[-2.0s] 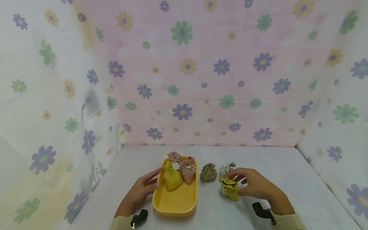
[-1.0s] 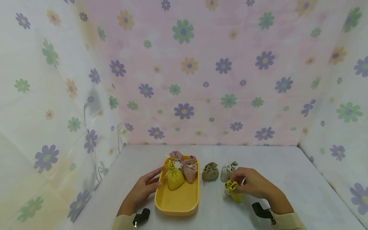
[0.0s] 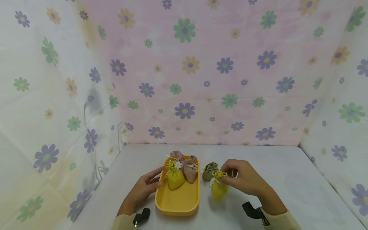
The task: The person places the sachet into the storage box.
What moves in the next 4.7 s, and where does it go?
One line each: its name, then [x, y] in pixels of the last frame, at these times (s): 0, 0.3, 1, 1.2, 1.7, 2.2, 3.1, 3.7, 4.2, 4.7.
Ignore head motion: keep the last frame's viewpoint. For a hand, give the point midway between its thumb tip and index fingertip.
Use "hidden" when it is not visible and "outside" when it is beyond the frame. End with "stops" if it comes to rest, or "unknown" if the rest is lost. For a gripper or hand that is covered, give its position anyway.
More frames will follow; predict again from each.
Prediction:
yellow drawstring sachet: [219, 188] [207, 180] [190, 175] [189, 177] [187, 182] stops
right hand: [215, 178] [205, 172] [188, 166] [185, 169] [184, 173] [185, 175] [196, 162] [202, 165] [203, 165] [205, 164]

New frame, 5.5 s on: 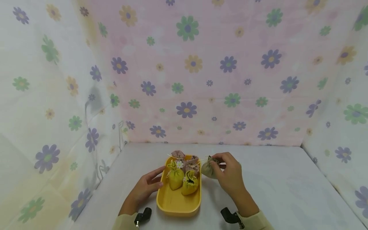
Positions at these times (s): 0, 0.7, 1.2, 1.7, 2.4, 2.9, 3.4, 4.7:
olive-gray drawstring sachet: [209, 168] [201, 167] [181, 174] [172, 189] [170, 198] stops
right hand: [208, 161] [200, 156] [177, 163] [166, 178] [162, 190] [163, 189] [173, 182] [225, 161]

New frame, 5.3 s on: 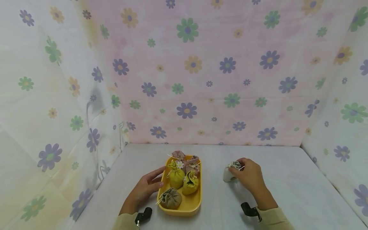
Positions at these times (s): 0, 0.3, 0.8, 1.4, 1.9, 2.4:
pale gray drawstring sachet: [231, 172] [231, 172] [229, 169] [222, 171] [208, 179] [191, 192]
right hand: [229, 165] [229, 165] [228, 161] [220, 161] [206, 170] [191, 182]

